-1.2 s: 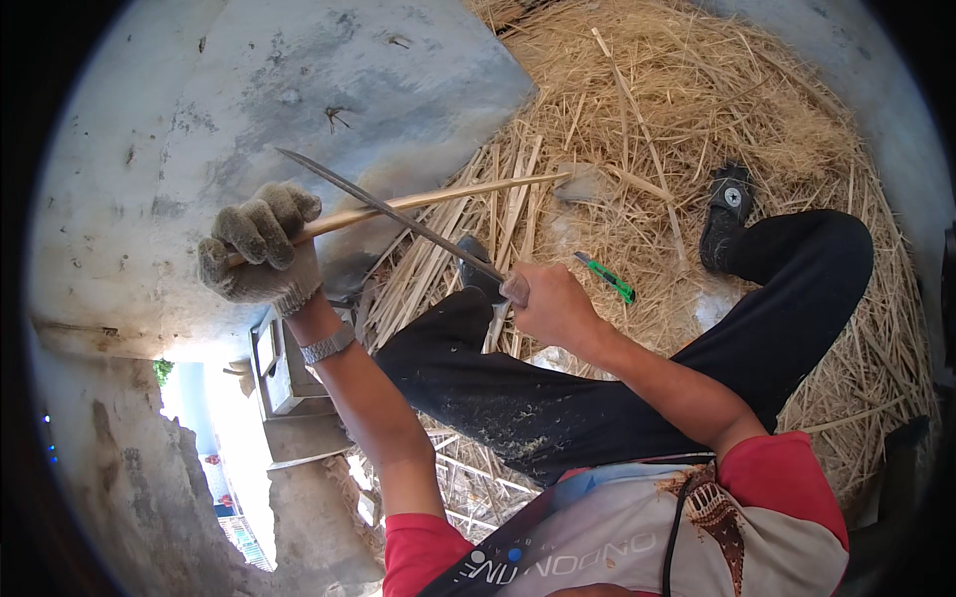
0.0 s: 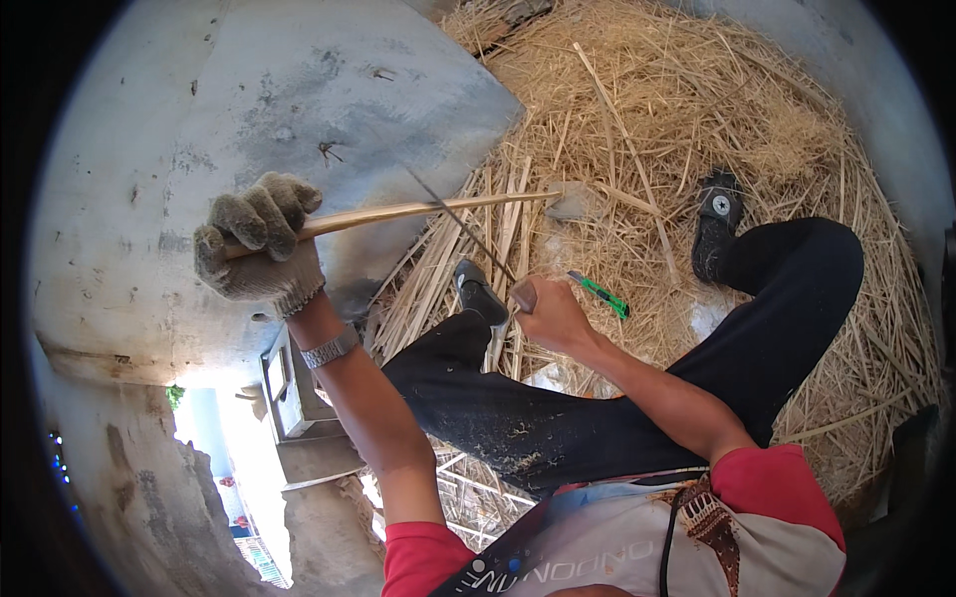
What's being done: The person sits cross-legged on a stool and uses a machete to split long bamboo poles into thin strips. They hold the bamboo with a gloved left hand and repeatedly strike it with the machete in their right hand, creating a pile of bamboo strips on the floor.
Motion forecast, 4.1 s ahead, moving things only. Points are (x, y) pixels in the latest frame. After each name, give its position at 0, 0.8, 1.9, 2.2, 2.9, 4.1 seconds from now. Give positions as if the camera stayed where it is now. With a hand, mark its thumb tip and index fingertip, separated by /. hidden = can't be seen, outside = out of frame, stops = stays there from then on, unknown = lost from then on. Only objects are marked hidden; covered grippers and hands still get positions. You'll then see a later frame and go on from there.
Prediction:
long bamboo strip: (381, 212) (383, 205) (408, 207) (378, 202) (388, 204) (346, 189)
machete with wooden handle: (466, 230) (446, 226) (561, 254) (457, 216) (496, 227) (597, 244)
left hand: (201, 239)/(251, 249) (213, 239)/(256, 245) (213, 230)/(247, 256) (202, 204)/(243, 194) (195, 204)/(226, 196) (237, 175)/(220, 180)
right hand: (522, 312)/(520, 303) (523, 328)/(531, 323) (568, 300)/(570, 294) (521, 313)/(520, 301) (533, 302)/(539, 296) (623, 297)/(630, 284)

